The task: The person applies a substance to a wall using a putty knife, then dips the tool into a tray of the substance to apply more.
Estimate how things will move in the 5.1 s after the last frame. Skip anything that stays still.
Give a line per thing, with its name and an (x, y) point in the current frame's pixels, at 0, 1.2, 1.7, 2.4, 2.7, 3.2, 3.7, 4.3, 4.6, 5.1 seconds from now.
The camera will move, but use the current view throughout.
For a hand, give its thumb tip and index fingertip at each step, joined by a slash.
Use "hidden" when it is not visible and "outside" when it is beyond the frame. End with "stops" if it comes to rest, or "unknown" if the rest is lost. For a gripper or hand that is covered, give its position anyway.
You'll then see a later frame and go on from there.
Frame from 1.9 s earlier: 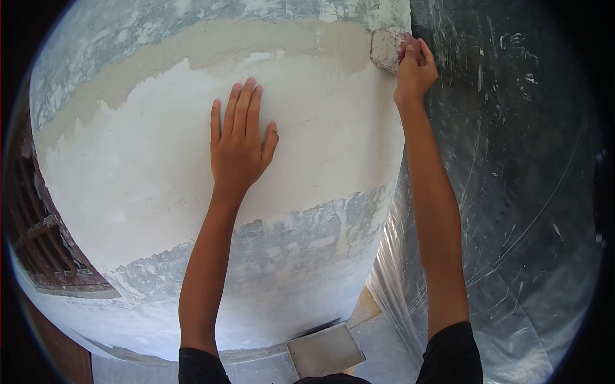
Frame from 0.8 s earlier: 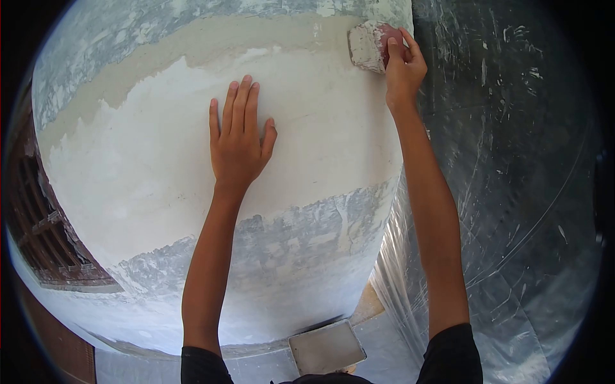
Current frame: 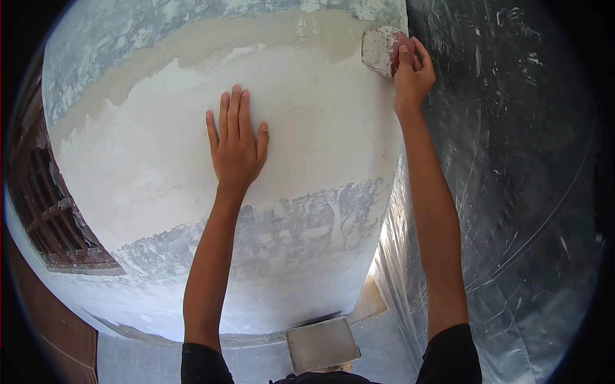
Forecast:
red plaster-covered putty knife: (386, 51) (378, 38) (387, 31) (341, 20) (345, 20) (347, 24) (387, 27) (339, 20) (343, 21) (361, 33)
right hand: (397, 47)/(405, 37) (393, 28)/(400, 20) (400, 23)/(409, 17) (354, 6)/outside (356, 7)/outside (357, 11)/outside (397, 19)/(407, 12) (356, 7)/outside (363, 11)/(370, 1) (378, 25)/(386, 15)

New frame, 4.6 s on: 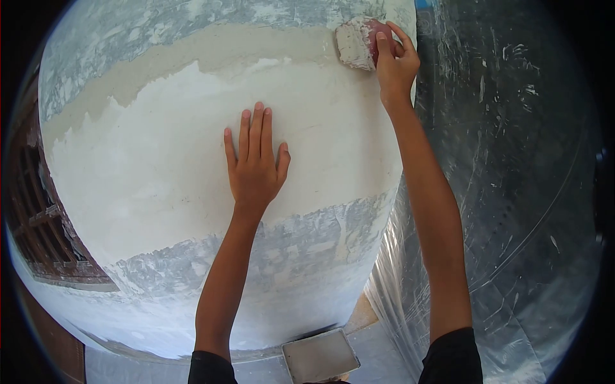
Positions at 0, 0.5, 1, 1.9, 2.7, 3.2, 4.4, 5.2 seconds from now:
red plaster-covered putty knife: (363, 43) (377, 56) (394, 66) (344, 234) (321, 366) (309, 373) stops
left hand: (278, 144)/(267, 111) (278, 143)/(267, 111) (278, 143)/(267, 111) (278, 266)/(266, 241) (287, 380)/(279, 372) outside unknown
right hand: (384, 36)/(391, 26) (394, 50)/(401, 40) (405, 60)/(411, 54) (356, 227)/(359, 215) (324, 362)/(325, 357) (311, 372)/(310, 369) (313, 373)/(309, 371) (306, 370)/(304, 368)

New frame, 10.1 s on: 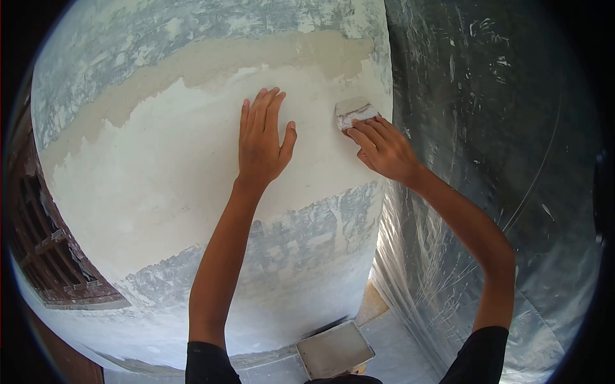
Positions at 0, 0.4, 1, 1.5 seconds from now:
red plaster-covered putty knife: (357, 115) (368, 87) (377, 60) (386, 41)
right hand: (364, 140)/(352, 129) (381, 93)/(376, 72) (385, 62)/(395, 43) (392, 45)/(404, 27)

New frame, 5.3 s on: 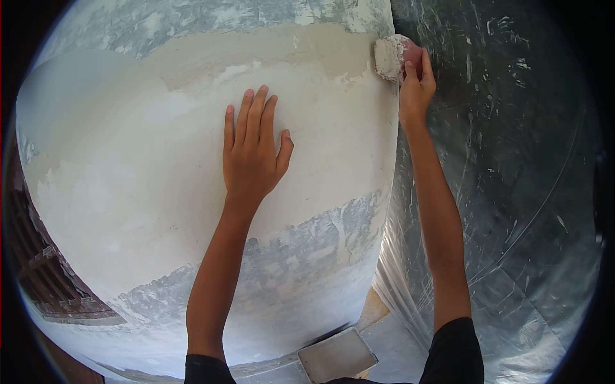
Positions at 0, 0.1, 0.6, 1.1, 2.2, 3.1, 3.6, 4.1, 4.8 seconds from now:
red plaster-covered putty knife: (398, 58) (383, 59) (400, 68) (367, 50) (380, 59) (393, 54) (378, 54) (389, 46) (384, 49)
right hand: (405, 60)/(421, 46) (393, 63)/(405, 44) (400, 68)/(414, 54) (384, 51)/(393, 32) (395, 58)/(404, 41) (403, 52)/(414, 40) (392, 54)/(399, 37) (397, 44)/(405, 32) (402, 51)/(409, 39)

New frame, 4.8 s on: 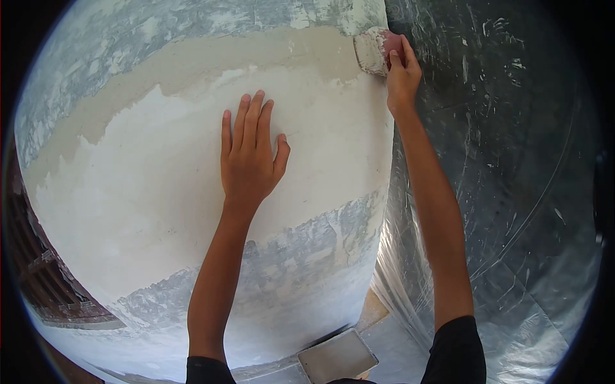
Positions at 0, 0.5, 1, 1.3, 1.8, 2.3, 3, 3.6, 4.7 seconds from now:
red plaster-covered putty knife: (380, 51) (382, 54) (383, 54) (387, 57) (389, 62) (392, 49) (389, 56) (384, 61) (342, 250)
right hand: (397, 52)/(404, 40) (401, 56)/(408, 44) (402, 55)/(409, 42) (404, 58)/(410, 45) (407, 62)/(414, 48) (404, 51)/(411, 40) (397, 56)/(404, 43) (395, 63)/(401, 49) (353, 250)/(356, 240)

